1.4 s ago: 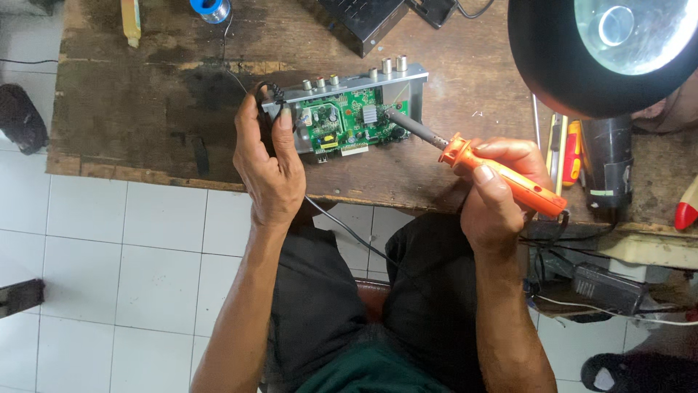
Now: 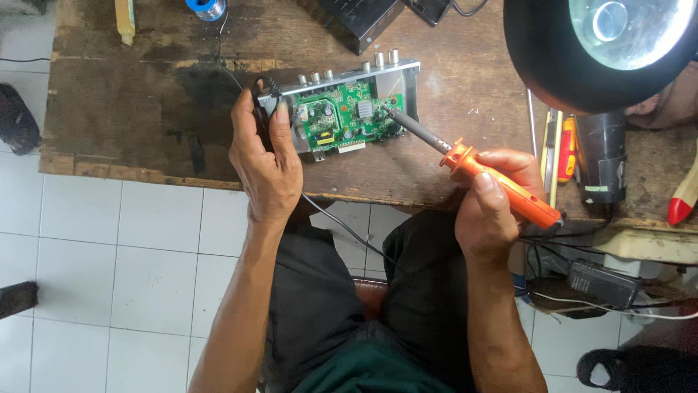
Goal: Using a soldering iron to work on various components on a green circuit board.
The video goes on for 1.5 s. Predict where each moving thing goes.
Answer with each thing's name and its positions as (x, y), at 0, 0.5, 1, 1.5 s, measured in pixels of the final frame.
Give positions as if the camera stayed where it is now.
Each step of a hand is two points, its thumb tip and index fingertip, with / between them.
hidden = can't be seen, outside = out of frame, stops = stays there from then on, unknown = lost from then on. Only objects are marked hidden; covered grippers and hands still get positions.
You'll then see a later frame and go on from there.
left hand: (279, 112)/(258, 88) (273, 105)/(256, 88) (276, 106)/(269, 98) (319, 91)/(309, 66)

